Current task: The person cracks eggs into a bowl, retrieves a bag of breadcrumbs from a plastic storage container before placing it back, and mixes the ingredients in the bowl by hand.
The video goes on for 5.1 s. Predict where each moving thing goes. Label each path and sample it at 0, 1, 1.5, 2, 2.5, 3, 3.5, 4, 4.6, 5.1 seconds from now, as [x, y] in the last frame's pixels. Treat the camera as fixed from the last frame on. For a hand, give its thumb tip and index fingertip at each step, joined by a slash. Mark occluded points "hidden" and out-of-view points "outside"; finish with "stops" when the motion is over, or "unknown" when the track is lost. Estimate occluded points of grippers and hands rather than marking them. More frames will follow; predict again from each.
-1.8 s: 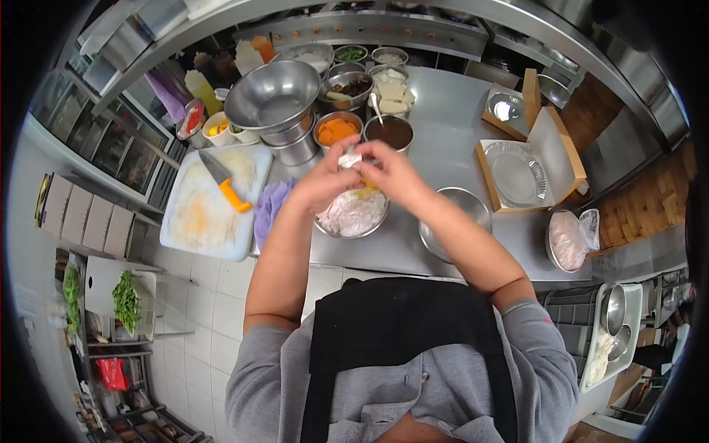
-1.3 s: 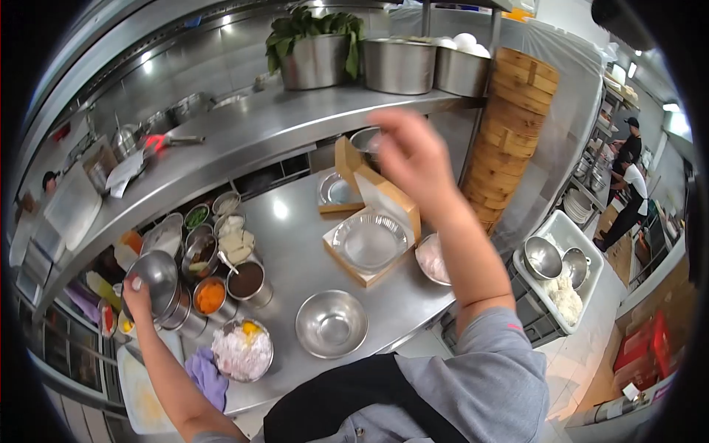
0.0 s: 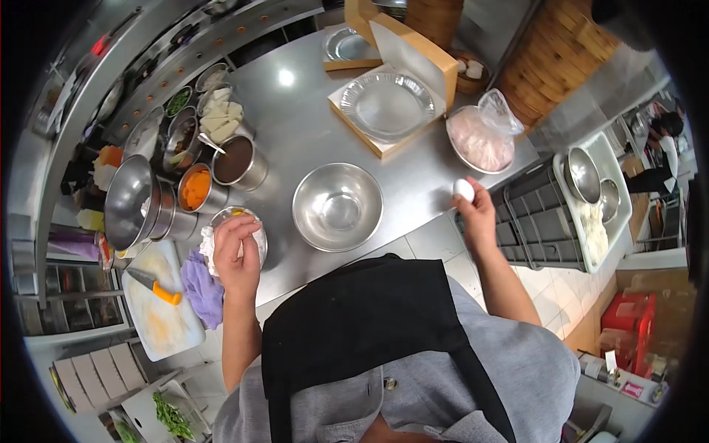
white egg: [464, 190] [259, 219] [218, 231] [223, 229] [209, 237] [220, 241] [186, 225] [139, 219] stops
left hand: [248, 233]/[256, 224] [254, 234]/[250, 210] [215, 243]/[206, 227] [220, 240]/[215, 227] [197, 257]/[190, 239] [201, 237]/[206, 229] [181, 222]/[179, 216] [115, 192]/[103, 194] [173, 224]/[174, 225] unknown
right hand: [456, 194]/[463, 176] [252, 224]/[250, 211] [215, 247]/[200, 234] [225, 242]/[212, 229] [224, 232]/[206, 227] [219, 248]/[209, 236] [294, 185]/[285, 173] [502, 6]/outside unknown

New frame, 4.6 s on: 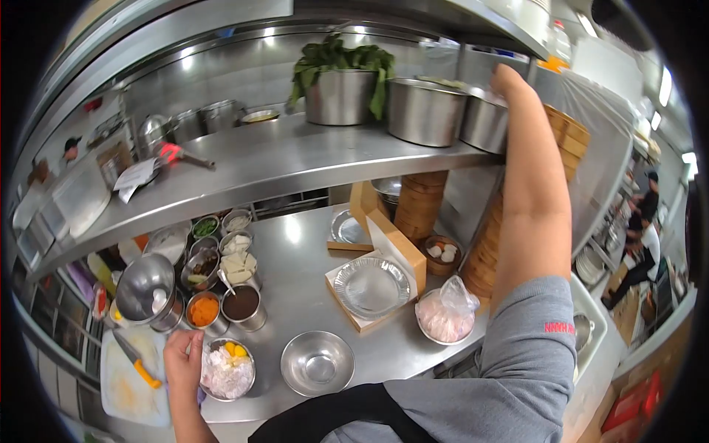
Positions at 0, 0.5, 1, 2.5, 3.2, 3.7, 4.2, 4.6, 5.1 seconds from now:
white egg: hidden hidden hidden [246, 362] [237, 356] [233, 358] [233, 356] [222, 339] [196, 337]

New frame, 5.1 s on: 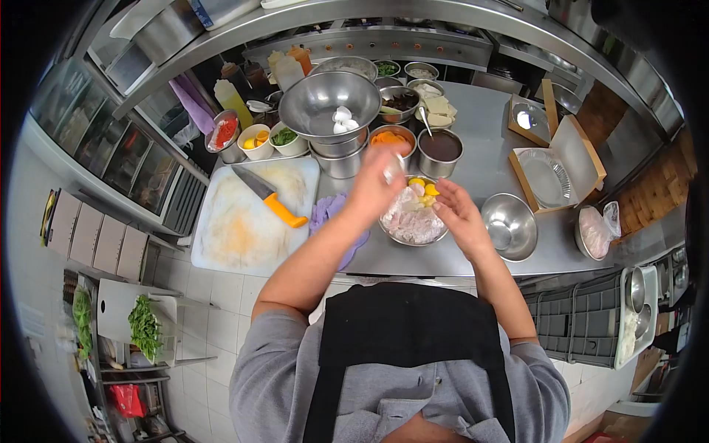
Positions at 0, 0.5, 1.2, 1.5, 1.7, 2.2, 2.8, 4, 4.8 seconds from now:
white egg: [393, 168] [261, 175] stops
large steel mixing bowl: [329, 104] [331, 105] [241, 144] [228, 217] [228, 221] [216, 213] [216, 213] [246, 146] [271, 148]
steel pot of white powder: [338, 143] [338, 143] [338, 143] [338, 143] [333, 128] [322, 115] [274, 151] [295, 176] [293, 188]
steel pot of white powder: [340, 164] [340, 164] [340, 164] [340, 164] [340, 164] [340, 164] [340, 164] [340, 164] [341, 146]
left hand: [399, 170]/[404, 144] [309, 107]/[272, 85] [215, 177]/[216, 164] [210, 243]/[207, 238] [209, 243]/[194, 239] [278, 186]/[271, 169] [228, 192]/[214, 175] [213, 175]/[211, 163] [298, 217]/[296, 206]
right hand: [436, 203]/[438, 181] [455, 214]/[455, 197] [405, 188]/[401, 175] [357, 124]/[367, 125] [352, 122]/[359, 123] [347, 107]/[353, 106] [292, 148]/[302, 145] [290, 169]/[302, 169] [342, 159]/[341, 156]

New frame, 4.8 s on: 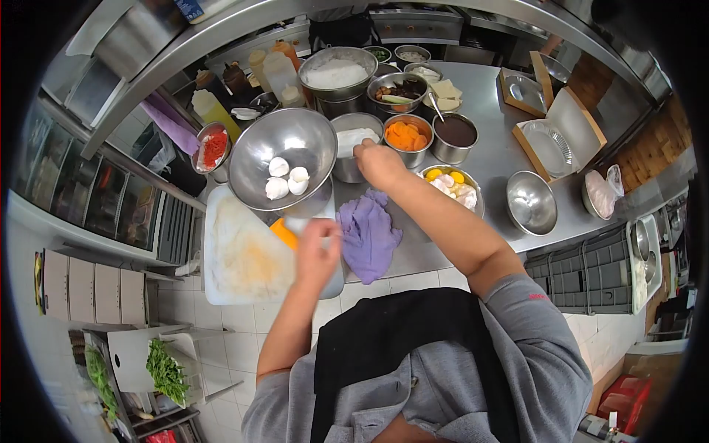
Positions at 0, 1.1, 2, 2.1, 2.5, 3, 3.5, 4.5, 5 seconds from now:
steel pot of white powder: [354, 144] [379, 217] [416, 261] [419, 262] [422, 266] [424, 265] [440, 245] [424, 223] [424, 223]
purple cloth: [368, 235] [345, 288] [351, 140] [348, 138] [366, 168] [372, 171] [372, 171] [376, 219] [371, 248]
steel bowl of raw chicken: [452, 192] [452, 192] [452, 192] [452, 192] [452, 192] [456, 200] [486, 199] stops
left hand: [334, 232]/[330, 221] [320, 274]/[322, 263] [374, 139]/[363, 125] [375, 145]/[365, 130] [382, 195]/[383, 173] [424, 196]/[430, 191] [414, 167]/[411, 152] [373, 243]/[373, 224] [369, 246]/[356, 228]
right hand: [364, 159]/[361, 156] [403, 249]/[403, 242] [450, 291]/[450, 283] [453, 294]/[453, 285] [457, 293]/[456, 286] [459, 292]/[462, 285] [467, 281]/[471, 272] [476, 281]/[484, 277] [491, 306]/[492, 307]

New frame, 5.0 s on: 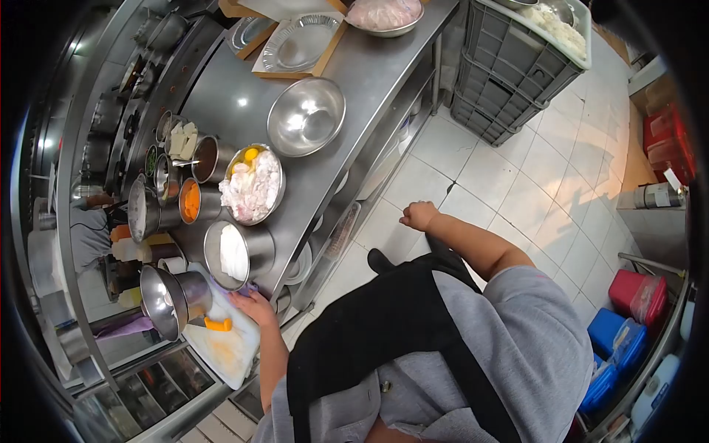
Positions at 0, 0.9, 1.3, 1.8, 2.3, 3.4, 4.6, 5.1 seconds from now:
clear plastic storage container: hidden [378, 180] [379, 178] [393, 195] [421, 200] [427, 205] stops
translucent plastic lid: hidden [377, 177] [379, 175] [393, 192] [421, 198] [428, 203] [446, 192] [447, 190]
orange bag of breadcrumbs: hidden hidden hidden [423, 184] [423, 184] [423, 184] [423, 202] [429, 194]
left hand: [247, 287]/[230, 287] [349, 210]/[352, 211] [344, 207]/[348, 206] [356, 208]/[360, 209] [395, 198]/[394, 194] [406, 217]/[403, 217] [410, 196]/[410, 200] [429, 198]/[427, 200]
right hand: [400, 218]/[407, 215] [393, 137]/[398, 136] [398, 149]/[401, 146] [428, 174]/[431, 181] [467, 185]/[462, 192] [449, 219]/[446, 224] [466, 197]/[459, 198] [466, 196]/[460, 196]

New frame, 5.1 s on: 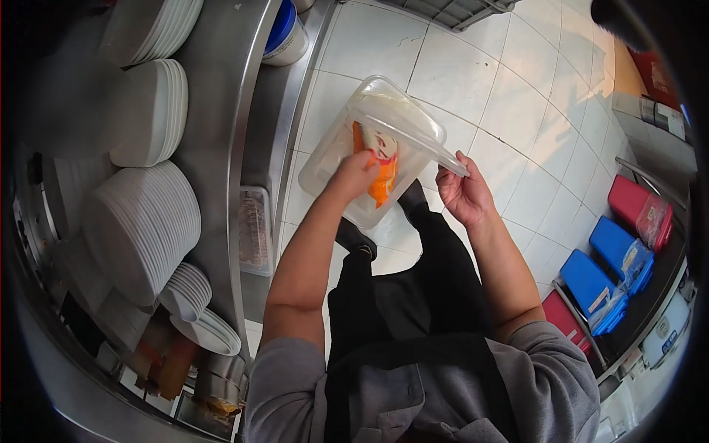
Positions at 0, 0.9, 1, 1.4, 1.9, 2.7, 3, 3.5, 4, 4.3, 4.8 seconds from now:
translucent plastic lid: [408, 131] [410, 128] [410, 127] [408, 129] [384, 147] [373, 150] [369, 150] [369, 150] [369, 150] hidden hidden
orange bag of breadcrumbs: [377, 158] [373, 146] [371, 135] [371, 141] [293, 245] [331, 305] [323, 308] [323, 389] outside outside outside
left hand: [377, 159]/[375, 163] [371, 122]/[361, 117] [386, 144]/[348, 129] [381, 156]/[353, 136] [299, 300]/[284, 278] [329, 344]/[323, 324] [327, 344]/[320, 324] [326, 413]/[302, 378] outside outside outside
right hand: [459, 150]/[448, 154] [459, 150]/[452, 155] [458, 149]/[452, 155] [456, 151]/[448, 155] [419, 179]/[406, 180] [364, 186]/[356, 157] [368, 189]/[349, 161] [354, 284]/[340, 261] outside unknown

